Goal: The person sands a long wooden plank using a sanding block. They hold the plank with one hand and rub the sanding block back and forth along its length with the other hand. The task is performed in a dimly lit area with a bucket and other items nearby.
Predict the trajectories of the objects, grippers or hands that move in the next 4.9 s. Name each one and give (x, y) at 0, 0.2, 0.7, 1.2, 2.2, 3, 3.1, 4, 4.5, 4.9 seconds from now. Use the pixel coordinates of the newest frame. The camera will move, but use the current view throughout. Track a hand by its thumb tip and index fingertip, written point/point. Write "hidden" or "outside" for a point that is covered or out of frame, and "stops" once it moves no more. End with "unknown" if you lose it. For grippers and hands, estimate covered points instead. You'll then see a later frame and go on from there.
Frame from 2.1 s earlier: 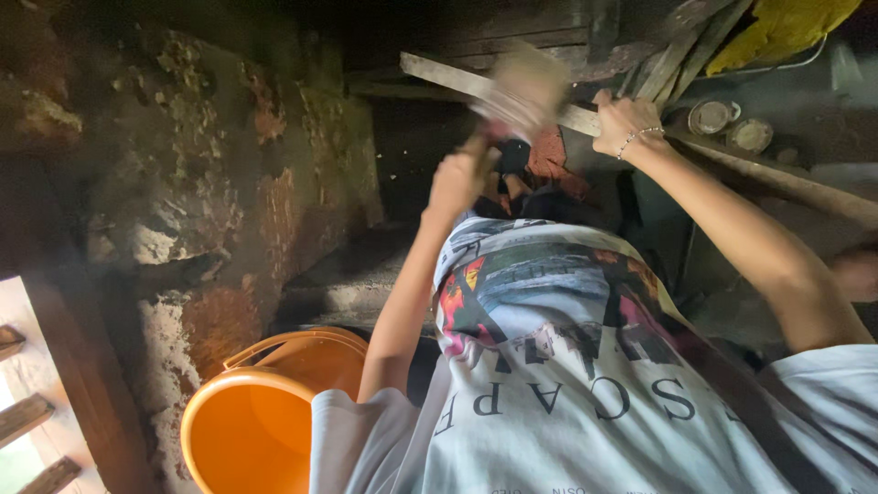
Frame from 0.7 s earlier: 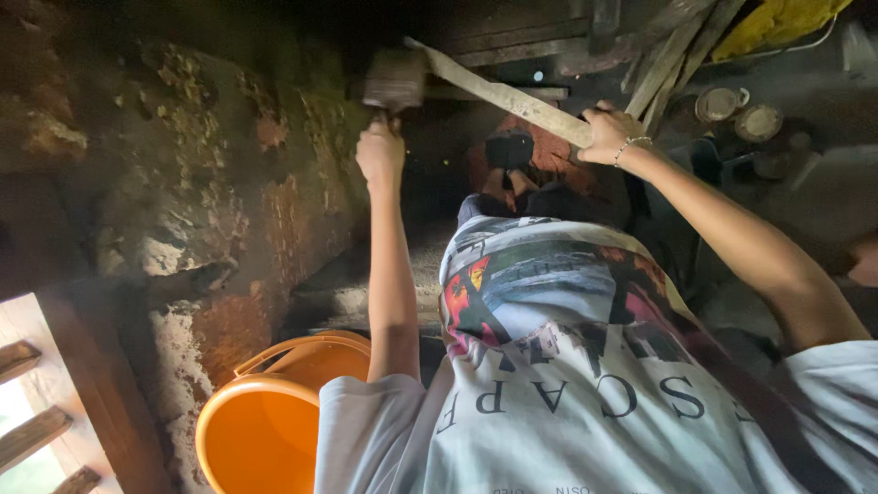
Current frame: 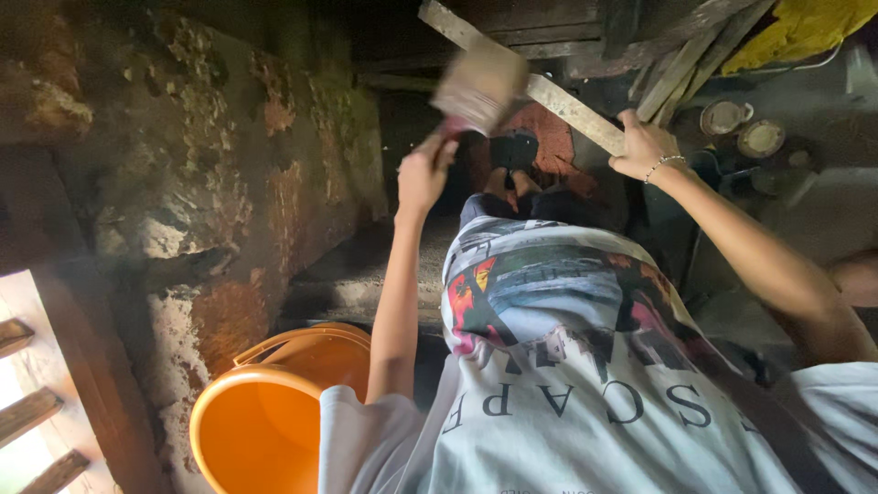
wide paintbrush with red handle: (473, 99) (412, 89) (454, 104) (412, 85) (403, 73) (399, 62) (395, 49) (429, 40) (508, 81) (418, 51)
long pale wooden plank: (634, 151) (632, 156) (574, 180) (592, 153) (619, 144) (622, 133) (619, 132) (620, 139) (643, 121) (652, 125)
left hand: (440, 144)/(432, 132) (419, 118)/(408, 115) (453, 94)/(469, 108) (429, 112)/(446, 116) (417, 111)/(411, 115) (412, 108)/(399, 105) (398, 106)/(391, 100) (418, 114)/(407, 99) (469, 131)/(461, 122) (422, 98)/(412, 98)
right hand: (614, 162)/(624, 118) (612, 166)/(623, 123) (565, 194)/(577, 165) (556, 148)/(561, 150) (565, 125)/(582, 115) (590, 137)/(605, 122) (592, 141)/(604, 124) (587, 145)/(603, 120) (602, 121)/(633, 88) (612, 130)/(632, 98)

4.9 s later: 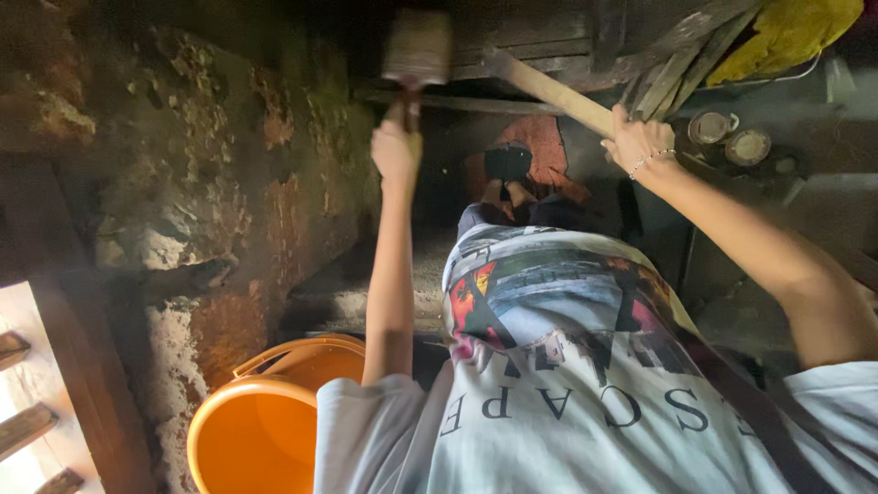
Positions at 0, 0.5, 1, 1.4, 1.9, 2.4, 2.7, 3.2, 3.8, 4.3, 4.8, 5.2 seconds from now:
wide paintbrush with red handle: (416, 65) (425, 73) (501, 82) (493, 75) (419, 17) (435, 27) (459, 52) (512, 106) (511, 109) (476, 70) (518, 76) (584, 76)
long pale wooden plank: (642, 140) (651, 156) (637, 173) (648, 169) (594, 174) (570, 166) (607, 180) (630, 178) (630, 168) (617, 161) (688, 95) (735, 75)
left hand: (420, 110)/(409, 111) (415, 120)/(406, 122) (444, 125)/(438, 108) (442, 131)/(434, 108) (459, 83)/(469, 60) (482, 53)/(475, 72) (444, 110)/(440, 111) (457, 143)/(436, 141) (468, 142)/(450, 135) (452, 130)/(451, 128) (489, 136)/(486, 133) (544, 138)/(535, 136)
right hand: (603, 144)/(623, 114) (607, 158)/(620, 121) (626, 174)/(604, 171) (635, 153)/(605, 157) (608, 186)/(566, 189) (555, 158)/(549, 154) (581, 137)/(556, 154) (606, 159)/(585, 172) (606, 137)/(590, 165) (617, 160)/(594, 145) (700, 109)/(668, 80) (752, 92)/(728, 43)

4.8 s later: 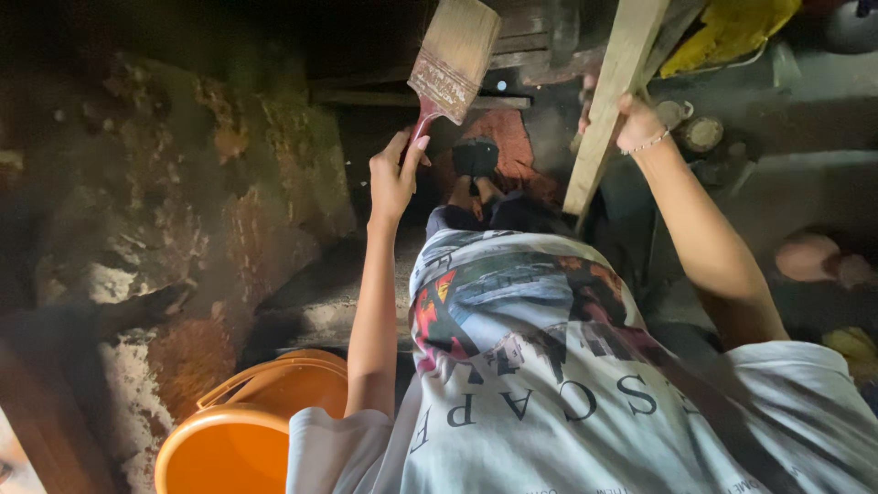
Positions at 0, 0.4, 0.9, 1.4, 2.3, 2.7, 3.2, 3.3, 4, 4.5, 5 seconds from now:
wide paintbrush with red handle: (446, 78) (508, 76) (576, 67) (538, 24) (484, 54) (506, 76) (483, 84) (388, 83) (533, 80) (569, 154) (535, 140)
long pale wooden plank: (612, 89) (648, 68) (662, 41) (617, 45) (572, 117) (576, 116) (570, 125) (584, 128) (636, 84) (649, 100) (669, 141)
left hand: (424, 139)/(422, 136) (475, 139)/(468, 137) (518, 142)/(505, 122) (502, 112)/(488, 82) (418, 102)/(415, 89) (423, 113)/(421, 98) (407, 119)/(398, 106) (372, 110)/(362, 96) (490, 124)/(481, 112) (531, 168)/(523, 159) (504, 166)/(499, 151)
right hand: (622, 102)/(593, 75) (664, 83)/(640, 38) (696, 56)/(648, 16) (640, 21)/(601, 40) (591, 95)/(568, 121) (589, 87)/(564, 101) (596, 101)/(587, 105) (607, 102)/(602, 103) (643, 75)/(616, 94) (663, 93)/(635, 97) (708, 129)/(690, 110)

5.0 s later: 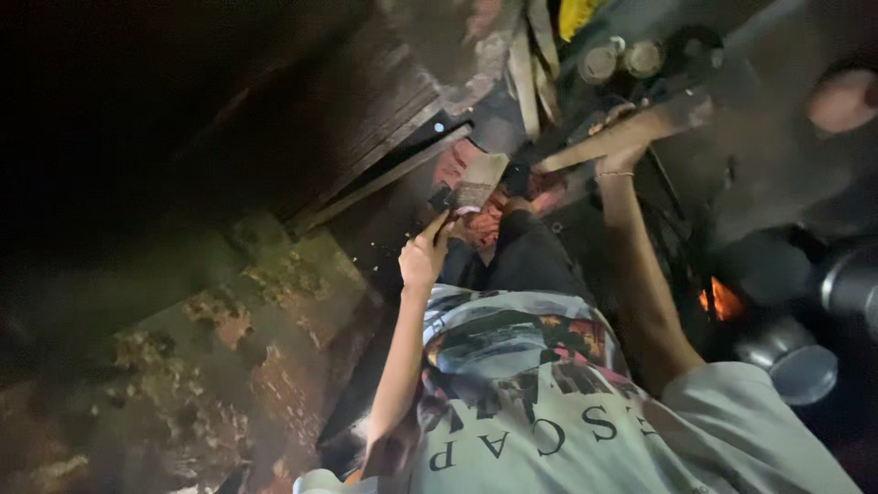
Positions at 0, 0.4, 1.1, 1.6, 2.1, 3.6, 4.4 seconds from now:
wide paintbrush with red handle: (473, 192) (516, 169) (551, 164) (553, 157) (549, 148) (391, 219) (394, 225)
long pale wooden plank: (620, 134) (652, 109) (624, 47) (578, 12) (564, 15) hidden hidden
left hand: (452, 227)/(445, 213) (486, 195)/(486, 175) (524, 188)/(522, 174) (525, 184)/(524, 168) (526, 175)/(523, 160) (415, 243)/(411, 255) (414, 245)/(408, 257)
right hand: (654, 111)/(628, 100) (677, 99)/(657, 87) (648, 28)/(632, 32) outside/(599, 7) (578, 54)/(584, 46) outside outside

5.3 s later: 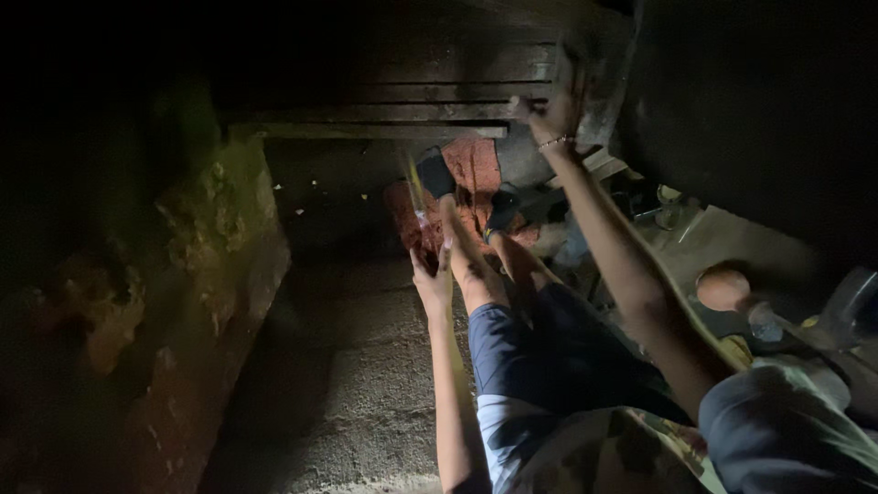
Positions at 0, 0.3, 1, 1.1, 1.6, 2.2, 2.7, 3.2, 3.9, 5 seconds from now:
wide paintbrush with red handle: (417, 203) (420, 206) (424, 192) (438, 175) (452, 208) (423, 209) (411, 200) (407, 215) (357, 199) (371, 206)
dark weathered wooden plank: hidden hidden (473, 65) (473, 65) (473, 65) (473, 65) (473, 65) (473, 65) (447, 138) (372, 195)
left hand: (448, 245)/(417, 242) (452, 246)/(418, 244) (451, 235)/(421, 232) (455, 229)/(433, 224) (462, 257)/(453, 253) (442, 260)/(425, 256) (429, 249)/(410, 244) (427, 261)/(404, 259) (387, 241)/(362, 230) (389, 259)/(371, 242)
right hand: (513, 93)/(543, 57) (587, 60)/(613, 43) (552, 97)/(587, 74) (544, 106)/(576, 86) (583, 37)/(571, 37) (592, 36)/(580, 32) (546, 113)/(522, 116) (543, 123)/(524, 118) (508, 128)/(528, 98) (516, 183)/(522, 199)

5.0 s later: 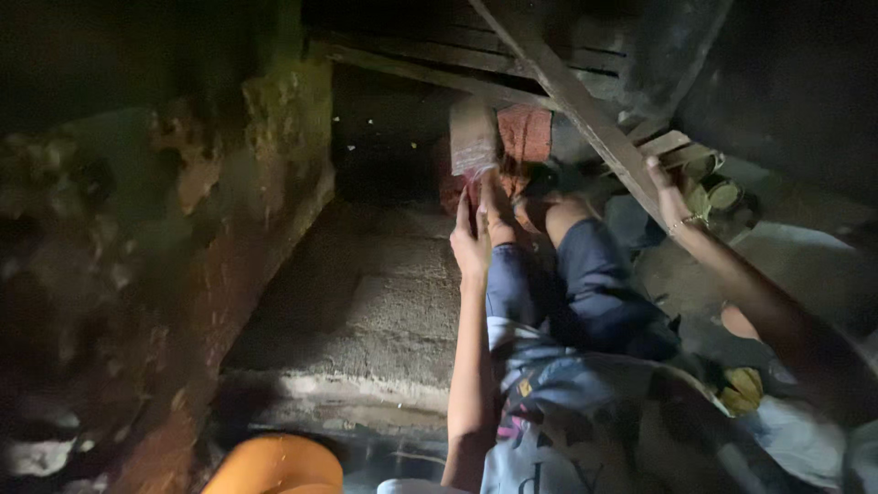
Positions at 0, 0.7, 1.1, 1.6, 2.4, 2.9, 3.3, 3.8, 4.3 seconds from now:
wide paintbrush with red handle: (473, 151) (512, 203) (551, 207) (688, 249) (611, 131) (592, 127) (616, 125) (637, 132) (651, 118)
dark weathered wooden plank: (576, 103) (751, 358) (748, 326) (786, 274) (858, 260) outside outside outside outside
left hand: (481, 207)/(465, 188) (514, 268)/(494, 240) (534, 273)/(516, 243) (602, 318)/(603, 287) (592, 173)/(573, 155) (583, 171)/(576, 150) (597, 168)/(587, 150) (619, 182)/(612, 152) (613, 179)/(608, 149)
right hand: (617, 155)/(614, 176) (678, 142)/(632, 146) (666, 135)/(638, 149) (719, 72)/(675, 94) (866, 59)/(814, 74) outside/(866, 56) outside outside/(857, 45) (863, 67)/(845, 50)

